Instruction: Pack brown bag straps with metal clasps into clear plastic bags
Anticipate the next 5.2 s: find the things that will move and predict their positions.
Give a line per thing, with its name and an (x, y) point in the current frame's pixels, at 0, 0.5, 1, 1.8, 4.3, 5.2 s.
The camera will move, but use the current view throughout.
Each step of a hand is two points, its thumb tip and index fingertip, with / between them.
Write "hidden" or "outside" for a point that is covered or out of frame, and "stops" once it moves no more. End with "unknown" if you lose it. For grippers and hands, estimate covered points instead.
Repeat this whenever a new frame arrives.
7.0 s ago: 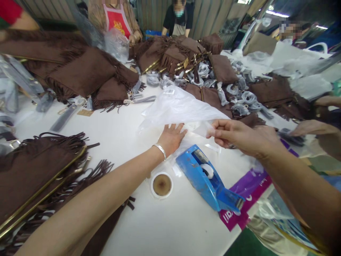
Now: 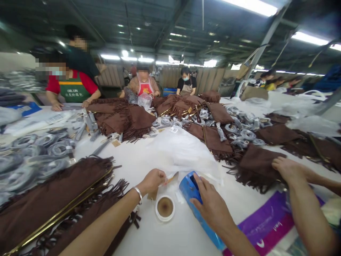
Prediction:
small clear plastic sleeve: (170, 179) (162, 227) outside outside hidden hidden
left hand: (166, 182)/(165, 186) (156, 240)/(150, 241) outside unknown
right hand: (197, 197)/(196, 175) (166, 220)/(166, 224) outside unknown

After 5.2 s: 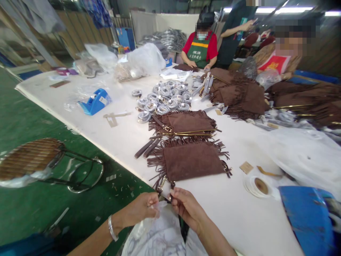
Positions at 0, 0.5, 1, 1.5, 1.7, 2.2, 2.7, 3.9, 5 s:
small clear plastic sleeve: (158, 208) (161, 210) (163, 210) (167, 210) (168, 212) (170, 212) (172, 206) (168, 200) (165, 207)
brown fringed bag with strap: (192, 160) (192, 160) (192, 160) (192, 160) (192, 160) (192, 160) (193, 161) (189, 164) (187, 167)
left hand: (160, 214)/(156, 210) (162, 220)/(159, 211) (164, 221)/(162, 211) (168, 213)/(167, 207) (171, 217)/(169, 210) (173, 202)/(176, 208) (176, 194)/(177, 199) (168, 183)/(169, 190) unknown
right hand: (173, 192)/(173, 193) (167, 193)/(171, 197) (167, 191)/(172, 197) (171, 190)/(173, 197) (172, 190)/(175, 198) (172, 191)/(175, 199) (180, 195)/(179, 193) (176, 188)/(173, 190) (171, 190)/(169, 193)

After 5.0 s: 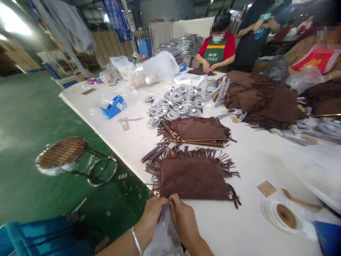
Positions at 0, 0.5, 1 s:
small clear plastic sleeve: (164, 219) (160, 228) (162, 226)
right hand: (172, 202)/(170, 204) (169, 214)/(169, 213) (168, 213)/(164, 212)

